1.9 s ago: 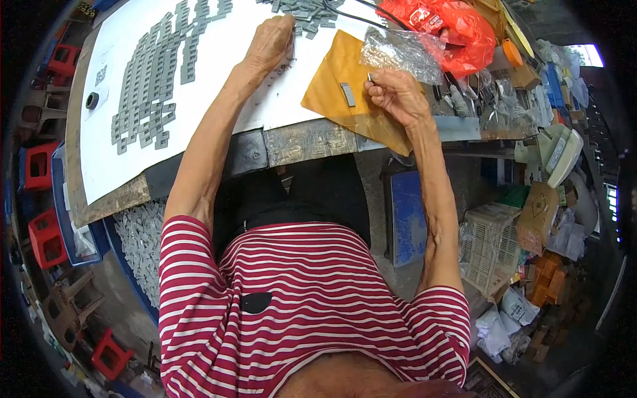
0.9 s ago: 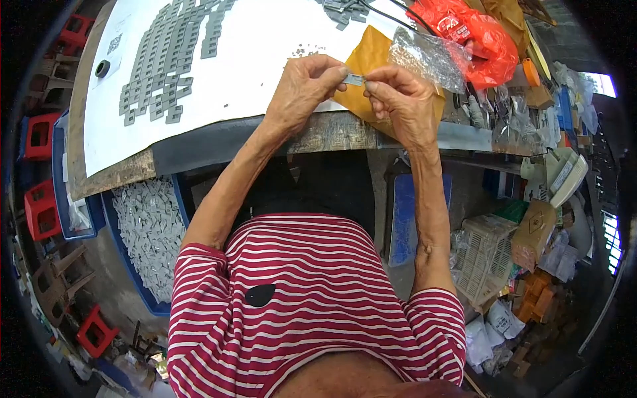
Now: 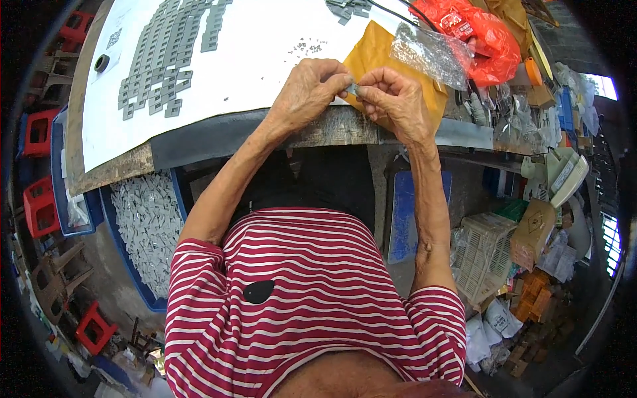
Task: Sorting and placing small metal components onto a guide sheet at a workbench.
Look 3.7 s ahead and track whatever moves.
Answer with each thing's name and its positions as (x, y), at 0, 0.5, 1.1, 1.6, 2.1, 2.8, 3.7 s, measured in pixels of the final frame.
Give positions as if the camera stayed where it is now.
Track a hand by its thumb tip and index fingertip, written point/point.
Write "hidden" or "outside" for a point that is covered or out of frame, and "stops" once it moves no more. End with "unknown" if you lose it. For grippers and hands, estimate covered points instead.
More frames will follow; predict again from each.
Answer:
small gray rectangular component: (352, 89) (348, 90) (345, 89) (338, 85) (252, 69) (209, 63) hidden
left hand: (348, 77)/(346, 87) (343, 78)/(340, 90) (341, 77)/(341, 88) (337, 86)/(342, 73) (257, 70)/(258, 64) (213, 65)/(213, 56) (257, 36)/(260, 30)
right hand: (361, 88)/(361, 86) (355, 89)/(356, 89) (353, 86)/(355, 88) (351, 80)/(351, 80) (351, 70)/(343, 70) (397, 76)/(390, 73) (394, 74)/(391, 74)

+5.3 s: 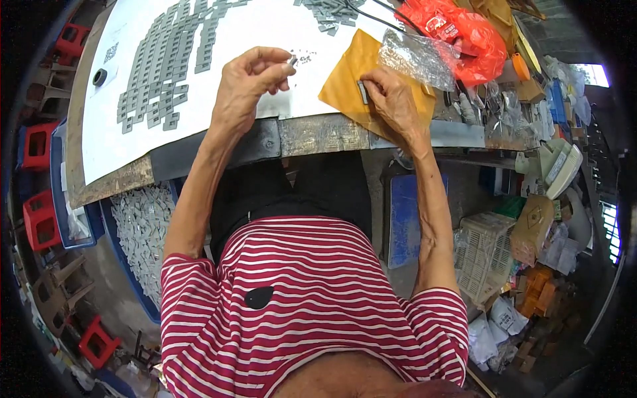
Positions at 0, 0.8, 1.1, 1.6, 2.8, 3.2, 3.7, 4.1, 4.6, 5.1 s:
small gray rectangular component: (292, 62) (306, 98) (315, 95) (332, 98) (334, 102) (336, 102) (336, 101) (328, 106) (241, 81) (213, 78)
left hand: (289, 67)/(290, 59) (307, 103)/(314, 91) (311, 91)/(320, 86) (328, 90)/(330, 89) (330, 96)/(329, 96) (335, 100)/(333, 97) (332, 104)/(333, 95) (321, 108)/(320, 98) (244, 82)/(240, 77) (210, 82)/(202, 78)
right hand: (369, 82)/(369, 79) (368, 81)/(368, 78) (369, 79)/(371, 81) (369, 85)/(367, 91) (344, 105)/(347, 97) (344, 104)/(347, 96) (346, 101)/(345, 103) (340, 96)/(339, 99) (334, 88)/(330, 89) (357, 94)/(352, 91)

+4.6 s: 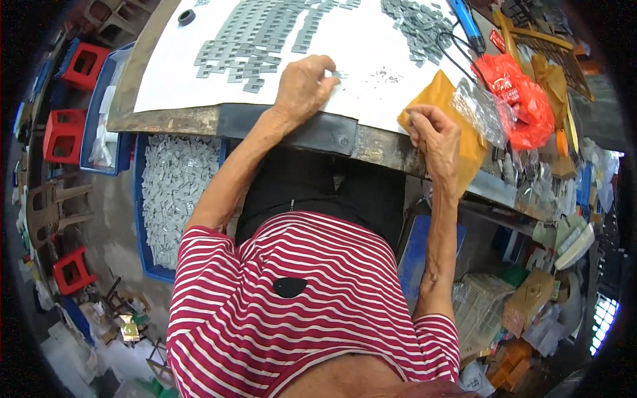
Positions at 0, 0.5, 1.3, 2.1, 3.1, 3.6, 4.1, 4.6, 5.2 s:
small gray rectangular component: (336, 76) (306, 62) hidden hidden (299, 55) stops
pile of small gray components: (420, 27) (420, 27) (420, 27) (420, 35) (419, 60) (413, 61) (404, 60) stops
left hand: (337, 78)/(334, 71) (301, 65)/(294, 58) (290, 57)/(294, 52) (417, 12)/(414, 2) (406, 51)/(402, 40) (394, 63)/(393, 46) (379, 75)/(380, 59) (383, 83)/(386, 75) (376, 81)/(383, 73)
right hand: (415, 114)/(410, 113) (432, 126)/(427, 121) (450, 133)/(446, 129) (464, 147)/(458, 145) (453, 176)/(449, 172) (445, 129)/(443, 126) (439, 119)/(441, 118) (431, 116)/(439, 117) (444, 121)/(444, 116)

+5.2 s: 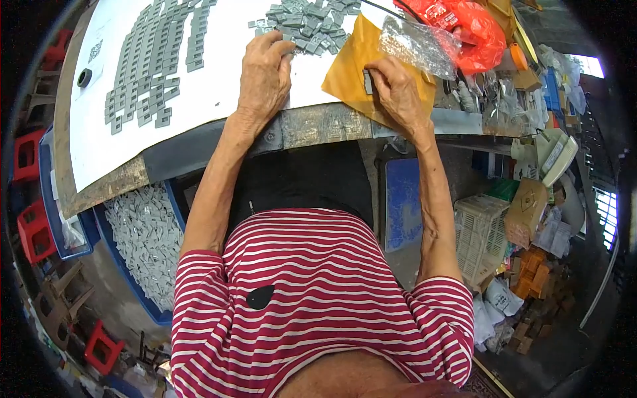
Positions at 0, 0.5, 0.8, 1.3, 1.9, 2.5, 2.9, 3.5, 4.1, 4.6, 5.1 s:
small gray rectangular component: hidden hidden hidden (285, 40) (302, 54) (324, 78) (323, 82) (321, 77) (239, 8) (228, 0) outside
left hand: (285, 57)/(290, 46) (261, 54)/(264, 33) (274, 47)/(279, 29) (281, 47)/(282, 37) (300, 55)/(298, 51) (314, 73)/(320, 72) (314, 77)/(323, 77) (318, 84)/(321, 71) (244, 10)/(240, 5) (228, 4)/outside (249, 22)/(249, 18)
right hand: (377, 71)/(375, 66) (375, 75)/(373, 72) (375, 74)/(373, 71) (373, 71)/(374, 71) (338, 70)/(333, 65) (332, 80)/(333, 74) (333, 82)/(331, 81) (334, 76)/(330, 75) (361, 66)/(354, 63) (387, 97)/(380, 93) (382, 75)/(378, 71)

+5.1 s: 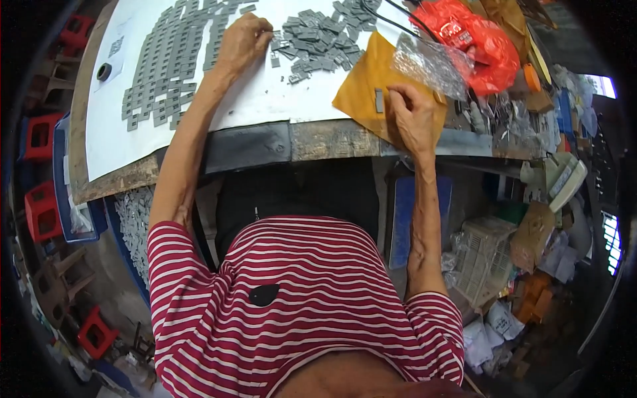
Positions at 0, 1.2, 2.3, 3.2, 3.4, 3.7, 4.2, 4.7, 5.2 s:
small gray rectangular component: (275, 35) (330, 91) (345, 94) (348, 102) (353, 109) (354, 112) (349, 107) (303, 54) (256, 19)
left hand: (269, 33)/(269, 29) (327, 94)/(329, 89) (337, 98)/(345, 90) (334, 102)/(343, 95) (337, 106)/(346, 103) (337, 110)/(347, 105) (343, 111)/(348, 96) (297, 60)/(295, 48) (252, 22)/(249, 18)
right hand: (394, 94)/(391, 90) (387, 90)/(388, 88) (366, 95)/(362, 90) (358, 98)/(358, 94) (361, 106)/(360, 99) (361, 108)/(358, 103) (360, 102)/(359, 99) (375, 87)/(368, 83) (400, 103)/(393, 99)

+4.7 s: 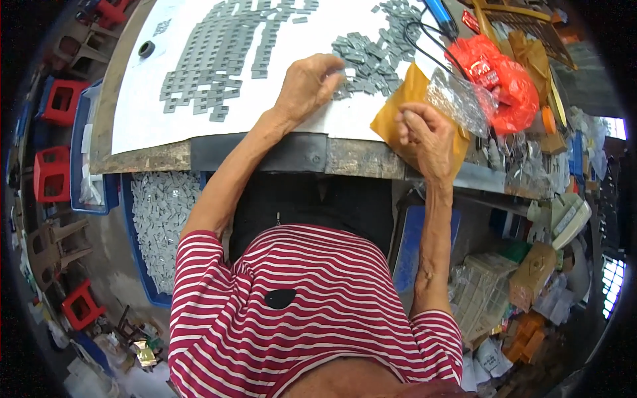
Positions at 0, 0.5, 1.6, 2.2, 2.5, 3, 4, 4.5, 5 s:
small gray rectangular component: (347, 72) (303, 29) hidden hidden hidden hidden hidden hidden hidden
small gray rectangular component: hidden hidden hidden hidden (347, 42) (357, 115) (367, 127) (365, 130) (363, 119)
left hand: (341, 77)/(340, 64) (299, 32)/(296, 27) (335, 41)/(337, 37) (333, 40)/(334, 35) (340, 45)/(340, 45) (351, 116)/(353, 109) (358, 126)/(365, 120) (357, 129)/(362, 123) (353, 121)/(359, 115)
right hand: (409, 113)/(403, 108) (428, 132)/(422, 126) (428, 123)/(425, 119) (415, 119)/(417, 118) (416, 120)/(418, 118) (418, 120)/(419, 118) (419, 119)/(421, 116) (423, 116)/(425, 126) (425, 100)/(428, 111)

